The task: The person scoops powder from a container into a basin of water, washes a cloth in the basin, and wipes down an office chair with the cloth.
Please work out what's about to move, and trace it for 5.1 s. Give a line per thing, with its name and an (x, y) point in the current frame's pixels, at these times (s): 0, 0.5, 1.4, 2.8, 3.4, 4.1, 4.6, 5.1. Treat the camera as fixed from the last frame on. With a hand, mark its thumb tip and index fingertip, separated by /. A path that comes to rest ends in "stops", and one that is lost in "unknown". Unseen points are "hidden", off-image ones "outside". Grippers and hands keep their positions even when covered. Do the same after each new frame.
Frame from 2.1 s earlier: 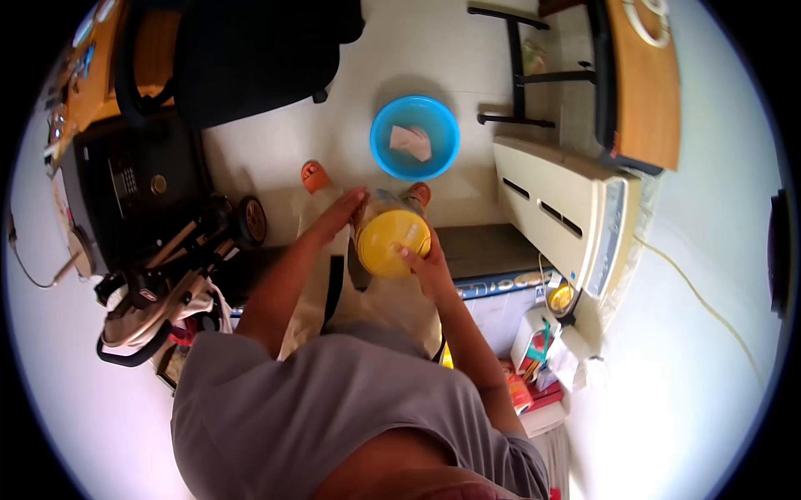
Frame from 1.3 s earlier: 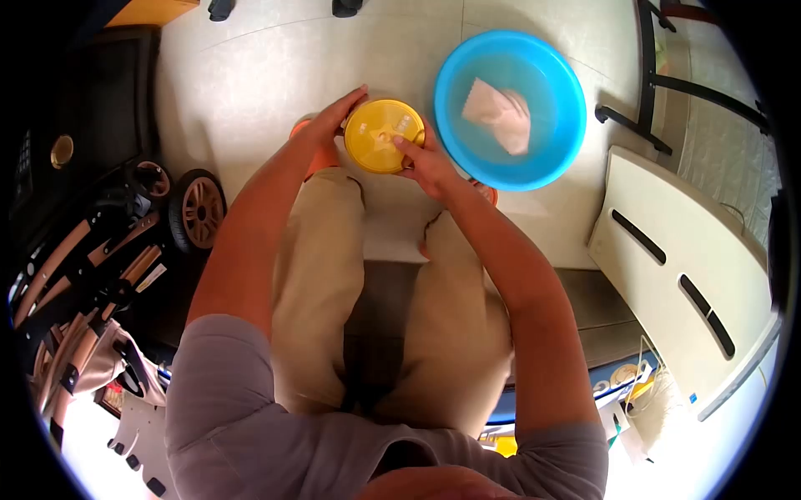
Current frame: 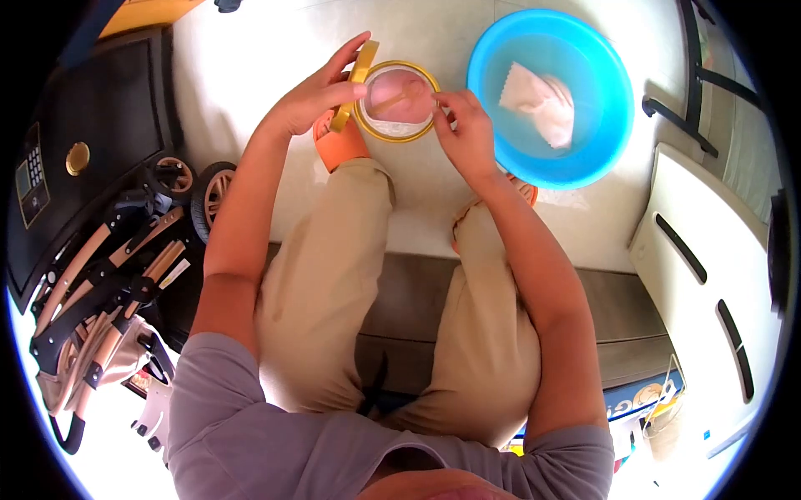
yellow canister lid: (355, 85) (352, 82) (350, 78) (354, 70) (353, 73) (363, 77) (361, 72) (366, 70)
small plastic scoop: (398, 96) hidden hidden (559, 99) (446, 100) (409, 107) (434, 109) (545, 107)
left hand: (364, 90)/(367, 39) (350, 77)/(370, 40) (328, 69)/(362, 59) (345, 61)/(359, 40) (338, 59)/(363, 58) (338, 65)/(369, 74) (346, 62)/(364, 50) (362, 67)/(370, 34)
right hand: (432, 112)/(436, 100) (389, 105)/(391, 103) (400, 113)/(392, 113) (569, 140)/(562, 119) (485, 124)/(477, 105) (421, 102)/(412, 97) (471, 116)/(460, 109) (553, 137)/(548, 122)

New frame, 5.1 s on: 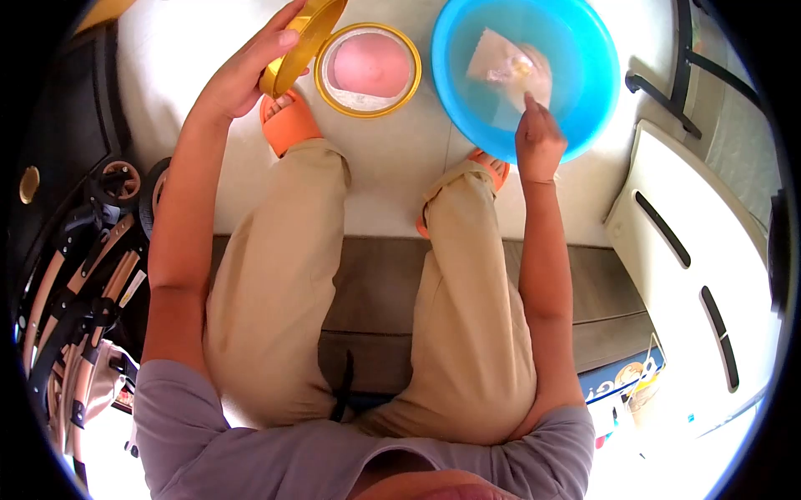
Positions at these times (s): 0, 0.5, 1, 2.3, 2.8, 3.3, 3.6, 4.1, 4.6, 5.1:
yellow canister lid: (304, 41) (307, 46) (395, 66) (422, 49) stops
small plastic scoop: (523, 77) (374, 73) hidden hidden hidden hidden hidden hidden hidden hidden
pale pink cloth: (509, 69) (509, 69) (526, 75) (506, 66) (531, 67) hidden hidden hidden hidden (525, 69)
left hand: (296, 38)/outside (312, 41)/outside (404, 110)/(416, 32) (505, 50)/(504, 31) (525, 42)/(538, 49) (502, 65)/(502, 43) (530, 50)/(535, 57) (517, 43)/(520, 48) (532, 54)/(527, 52) (529, 49)/(514, 38)
right hand: (531, 112)/(526, 95) (410, 98)/(399, 76) (512, 102)/(519, 84) (518, 96)/(525, 81) (502, 80)/(508, 65) (509, 98)/(507, 86) (519, 88)/(520, 80) (542, 92)/(543, 80) (514, 90)/(515, 76) (539, 91)/(541, 84)

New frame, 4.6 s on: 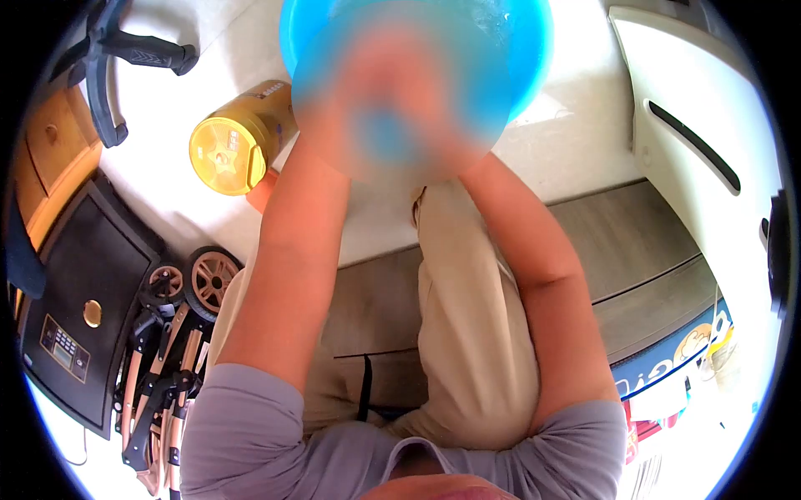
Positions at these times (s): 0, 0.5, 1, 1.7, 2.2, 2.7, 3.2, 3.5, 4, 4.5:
yellow canister lid: (227, 156) (227, 156) (227, 156) (227, 156) (227, 156) (227, 156) (227, 156) (227, 156) (227, 156) (245, 152)
pale pink cloth: hidden (414, 33) (394, 33) (407, 59) (455, 45) (449, 60) (429, 81) (419, 93) (544, 91) (534, 28)
blue plastic basin: (417, 43) (417, 43) (417, 43) (417, 43) (417, 43) (417, 43) (417, 43) (417, 43) (415, 40) (392, 23)
left hand: (397, 16)/(405, 14) (386, 16)/(380, 11) (376, 19)/(396, 10) (383, 48)/(372, 40) (443, 67)/(441, 18) (423, 76)/(468, 63) (416, 87)/(413, 82) (415, 117)/(420, 81) (224, 130)/(196, 92) (234, 148)/(223, 121)
right hand: (378, 82)/(364, 69) (450, 44)/(450, 35) (349, 94)/(348, 86) (432, 77)/(424, 62) (434, 42)/(429, 28) (417, 88)/(421, 86) (429, 83)/(436, 74) (435, 94)/(431, 72) (513, 92)/(528, 78) (504, 39)/(515, 29)

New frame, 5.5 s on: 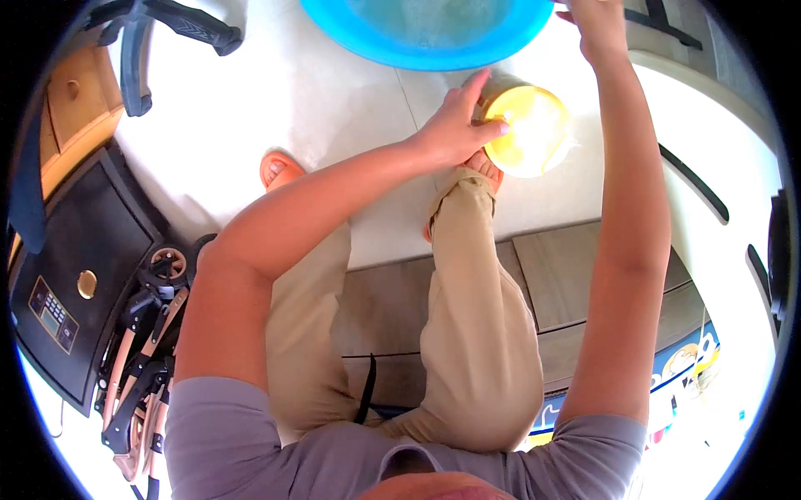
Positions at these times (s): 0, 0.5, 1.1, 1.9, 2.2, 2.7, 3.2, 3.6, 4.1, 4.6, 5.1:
gold powder canister: (512, 116) (497, 134) stops
pale pink cloth: (487, 24) (427, 3) outside outside hidden (85, 389) hidden (26, 267) (48, 277) (41, 281) hidden
black office chair: (131, 15) (131, 15) (131, 15) hidden (81, 72) (97, 137) (111, 124) (103, 130) (114, 127) (117, 120) (113, 118)
left hand: (506, 128)/(487, 77) (412, 2)/outside (389, 19)/outside (31, 190)/(42, 171) (59, 274)/(80, 236) (77, 356)/(64, 348) (76, 327)/(54, 320) (80, 334)/(60, 327) (80, 333)/(60, 326) (82, 322)/(60, 316) (78, 324)/(57, 317)
right hand: outside (414, 30)/(414, 30) (472, 14)/outside unknown

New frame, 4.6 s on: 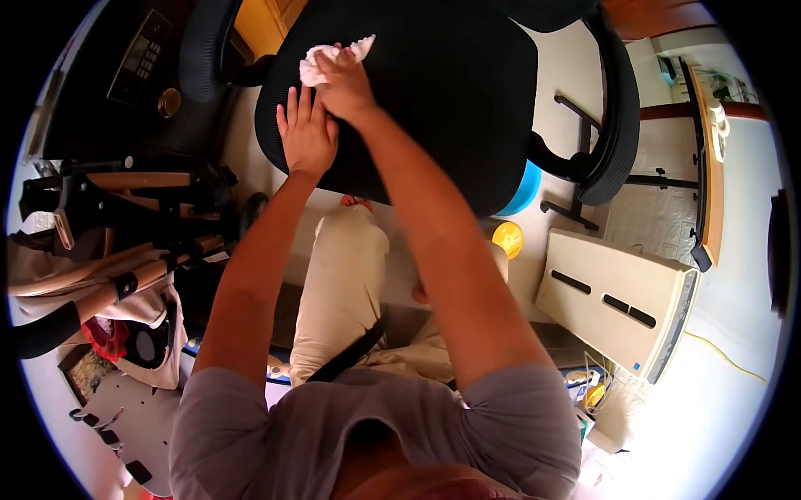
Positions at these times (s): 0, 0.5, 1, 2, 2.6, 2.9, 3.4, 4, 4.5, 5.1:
pale pink cloth: (332, 60) (417, 42) (491, 126) (461, 172) (471, 157) (460, 159) (494, 131) (493, 184) (452, 185) (377, 168)
black office chair: (400, 100) (403, 96) (413, 107) (404, 107) (402, 114) (399, 118) (400, 119) (401, 123) stops
left hand: (328, 117)/(321, 88) (327, 113)/(323, 84) (324, 104)/(323, 77) (313, 101)/(316, 74) (308, 96)/(312, 70) (306, 101)/(311, 75) (318, 110)/(316, 83) (325, 118)/(318, 91) (326, 119)/(319, 92) (331, 122)/(323, 95)
right hand: (324, 79)/(322, 52) (393, 45)/(393, 40) (488, 145)/(499, 129) (463, 196)/(471, 163) (470, 181)/(478, 152) (460, 178)/(472, 147) (493, 145)/(509, 126) (488, 198)/(495, 174) (460, 212)/(455, 182) (383, 202)/(371, 173)

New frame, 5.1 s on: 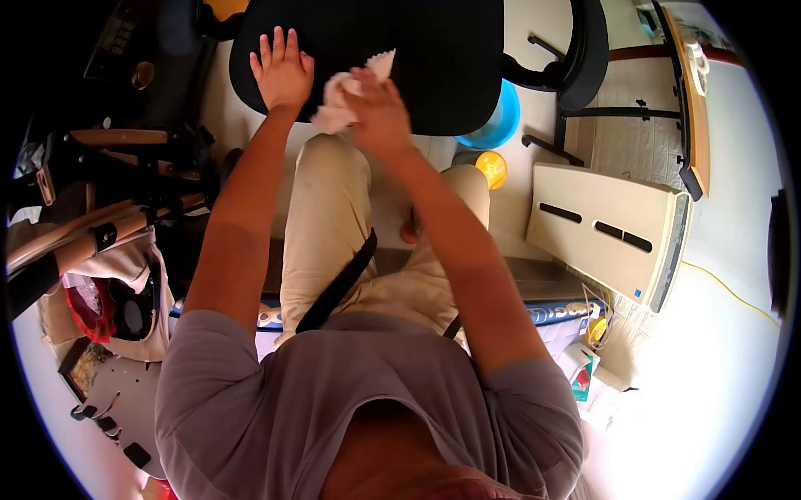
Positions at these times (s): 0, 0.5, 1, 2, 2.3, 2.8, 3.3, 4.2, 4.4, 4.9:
pale pink cloth: (350, 94) (473, 97) (375, 49) (423, 74) (248, 82) (409, 57) (317, 3) outside outside outside
black office chair: (372, 50) (371, 41) (369, 34) (381, 37) (387, 37) (386, 35) (406, 33) (419, 22) (418, 17) (432, 14)
left hand: (302, 52)/(293, 30) (312, 57)/(299, 35) (293, 57)/(281, 35) (432, 99)/(438, 73) (254, 89)/(244, 68) (425, 91)/(446, 71) (311, 5)/outside outside (483, 14)/outside outside
right hand: (358, 117)/(344, 90) (474, 101)/(473, 86) (539, 29)/(565, 1) (579, 16)/outside (579, 19)/outside (578, 16)/outside (587, 24)/outside (585, 23)/(602, 4) (579, 20)/(597, 1) (575, 22)/outside

